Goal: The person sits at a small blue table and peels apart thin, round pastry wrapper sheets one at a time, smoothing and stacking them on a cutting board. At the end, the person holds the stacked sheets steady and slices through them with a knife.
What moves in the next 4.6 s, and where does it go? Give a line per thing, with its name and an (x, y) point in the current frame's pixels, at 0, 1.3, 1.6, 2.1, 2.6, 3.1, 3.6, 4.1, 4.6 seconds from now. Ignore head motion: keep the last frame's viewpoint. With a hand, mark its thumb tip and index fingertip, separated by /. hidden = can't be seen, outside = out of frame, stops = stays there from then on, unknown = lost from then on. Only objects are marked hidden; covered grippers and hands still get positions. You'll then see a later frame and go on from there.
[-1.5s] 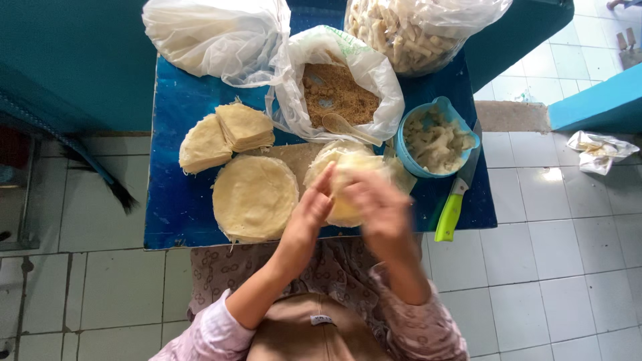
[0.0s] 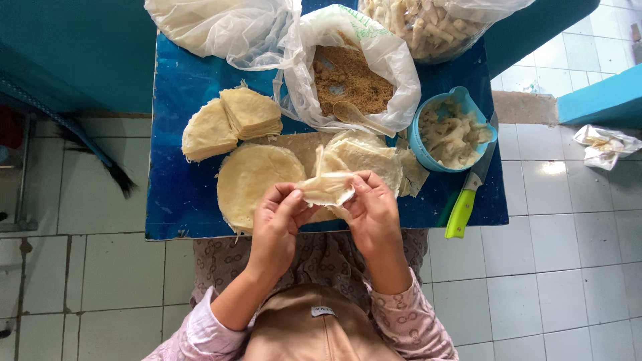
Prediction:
thin round pastry wrapper: (313, 191) (238, 215) (142, 204) (227, 242) (205, 184) (226, 190) (242, 183) stops
thin round pastry wrapper: (340, 188) (337, 190) (361, 185) (341, 175) (341, 175) (341, 175) (341, 175) (343, 174) (331, 190)
left hand: (296, 193)/(299, 191) (199, 205)/(198, 182) (168, 194)/(173, 185) (248, 254)/(247, 223) (197, 208)/(195, 197) (199, 225)/(210, 209) (264, 192)/(249, 158) (276, 197)/(261, 157) (323, 202)/(324, 171)
right hand: (357, 179)/(349, 177) (393, 175)/(391, 174) (366, 154)/(370, 145) (277, 235)/(268, 223) (285, 197)/(280, 188) (275, 223)/(269, 214) (279, 162)/(285, 154) (334, 151)/(336, 145) (350, 203)/(352, 195)

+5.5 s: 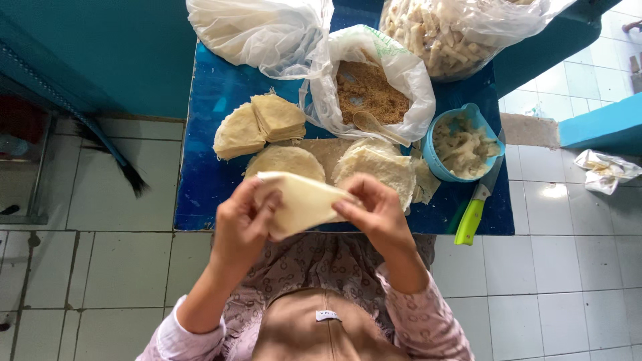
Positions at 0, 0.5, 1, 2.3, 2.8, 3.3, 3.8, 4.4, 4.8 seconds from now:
thin round pastry wrapper: (299, 203) (283, 183) (284, 184) (281, 184) (290, 183) stops
thin round pastry wrapper: hidden hidden hidden (374, 176) (374, 176) (378, 186) (387, 183) (393, 183) (388, 180)
left hand: (276, 198)/(277, 185) (258, 175)/(257, 159) (258, 172)/(258, 156) (266, 157)/(264, 154) (273, 161)/(276, 147) (365, 196)/(363, 192) (375, 192)/(375, 194) (379, 196)/(380, 196) (375, 198)/(374, 196)
right hand: (337, 205)/(339, 195) (310, 171)/(314, 153) (308, 168)/(311, 135) (305, 184)/(304, 149) (356, 211)/(359, 202) (383, 188)/(379, 188) (386, 204)/(387, 198) (409, 183)/(408, 183) (393, 183)/(389, 181)

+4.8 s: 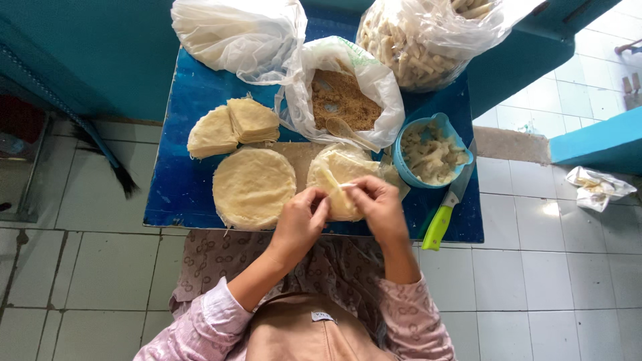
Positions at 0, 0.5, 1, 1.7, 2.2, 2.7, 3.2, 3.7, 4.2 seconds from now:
knife with lime green handle: (449, 200) (449, 200) (421, 225) (444, 197) (432, 194) stops
thin round pastry wrapper: (341, 185) (381, 172) (373, 169) (424, 167) (456, 170) (439, 185) (247, 208) (228, 177) (236, 178)
thin round pastry wrapper: hidden hidden hidden hidden hidden hidden (348, 169) (348, 169) (329, 165)
ragged stack of pale pastry wrappers: (345, 176) (357, 182) (350, 166) (350, 170) (352, 171) (349, 173) stops
left hand: (328, 202)/(329, 200) (323, 198)/(312, 198) (311, 192)/(300, 193) (355, 200)/(360, 174) (352, 198)/(356, 173) (353, 200)/(349, 166) (228, 200)/(239, 199) (209, 157)/(207, 154) (230, 174)/(224, 154)
right hand: (350, 188)/(347, 186) (443, 131)/(440, 128) (439, 134)/(437, 133) (489, 151)/(488, 152) (519, 162)/(521, 163) (477, 172)/(473, 172) (268, 176)/(269, 178) (247, 147)/(251, 145) (300, 178)/(307, 172)

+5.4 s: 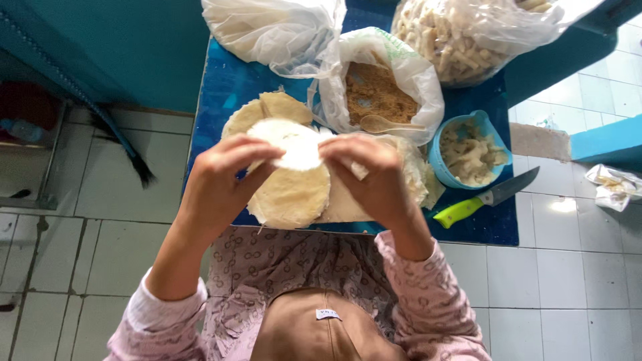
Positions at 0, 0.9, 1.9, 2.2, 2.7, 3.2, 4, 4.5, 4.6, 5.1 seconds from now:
thin round pastry wrapper: (288, 143) (284, 182) (299, 193) stops
ragged stack of pale pastry wrappers: (399, 172) (399, 172) (391, 175) (386, 183) (385, 184) (402, 189) (395, 181) stops
thin bundle of pale pastry wrappers: hidden hidden hidden hidden hidden (348, 190) (348, 197) (348, 213) (349, 214) (352, 209)
left hand: (274, 168)/(276, 157) (282, 190)/(281, 173) (346, 212)/(345, 193) (378, 212)/(379, 189) (368, 206)/(371, 198) (325, 192)/(334, 187) (352, 227)/(356, 217) (342, 208)/(343, 205) (343, 215)/(346, 211) (332, 210)/(338, 205)
right hand: (328, 166)/(327, 155) (305, 203)/(298, 182) (375, 202)/(379, 201) (388, 202)/(385, 199) (386, 203)/(385, 197) (441, 187)/(432, 181) (361, 221)/(366, 208) (360, 238)/(361, 224) (361, 233)/(361, 222) (371, 216)/(368, 215)

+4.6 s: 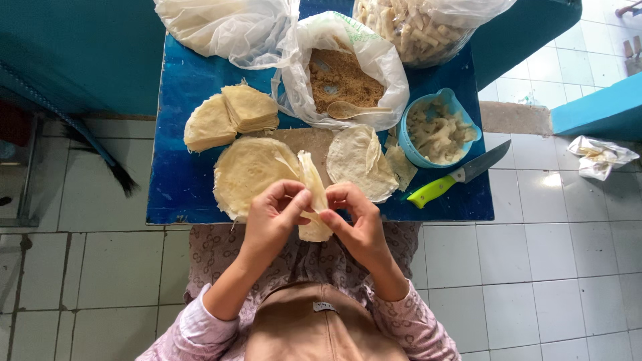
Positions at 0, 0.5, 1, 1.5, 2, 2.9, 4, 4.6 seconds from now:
thin round pastry wrapper: hidden hidden hidden hidden hidden (322, 166) (339, 205) (243, 167)
thin round pastry wrapper: hidden hidden hidden (297, 192) (240, 175) (311, 164) (185, 238) (242, 235)
thin bundle of pale pastry wrappers: (314, 196) (319, 191) (321, 197) (337, 192) (415, 166) (359, 152) stops
left hand: (307, 196)/(310, 193) (296, 193)/(304, 188) (311, 213)/(311, 189) (282, 200)/(294, 188) (218, 173)/(228, 161) (306, 203)/(312, 185) (146, 213)/(190, 209) (227, 247)/(242, 234)
right hand: (323, 212)/(324, 201) (334, 195)/(332, 194) (329, 206)/(327, 194) (349, 196)/(352, 192) (421, 183)/(429, 164) (330, 197)/(323, 197) (348, 193)/(341, 185) (273, 177)/(266, 163)

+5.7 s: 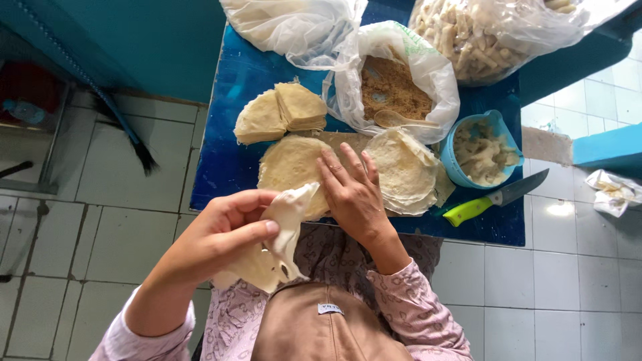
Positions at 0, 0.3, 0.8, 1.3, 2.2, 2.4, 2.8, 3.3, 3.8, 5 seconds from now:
thin round pastry wrapper: (273, 241) (314, 232) (308, 175) (307, 171) (305, 173) (305, 173) (305, 173) (305, 173) (305, 173) hidden
thin round pastry wrapper: hidden hidden hidden (267, 192) (231, 202) (232, 206) (239, 213) (248, 223) (290, 223) (300, 174)
left hand: (275, 227)/(290, 204) (300, 221)/(321, 197) (291, 153)/(286, 148) (289, 153)/(278, 138) (265, 175)/(263, 164) (258, 171)/(248, 158) (290, 211)/(272, 194) (264, 209)/(267, 200) (293, 191)/(301, 179) (262, 193)/(268, 189)
right hand: (325, 182)/(321, 159) (324, 190)/(324, 158) (334, 183)/(328, 166) (334, 187)/(317, 166) (322, 191)/(310, 168) (322, 191)/(310, 168) (321, 192)/(310, 168) (321, 192)/(311, 169) (312, 230)/(301, 204) (317, 208)/(312, 199)

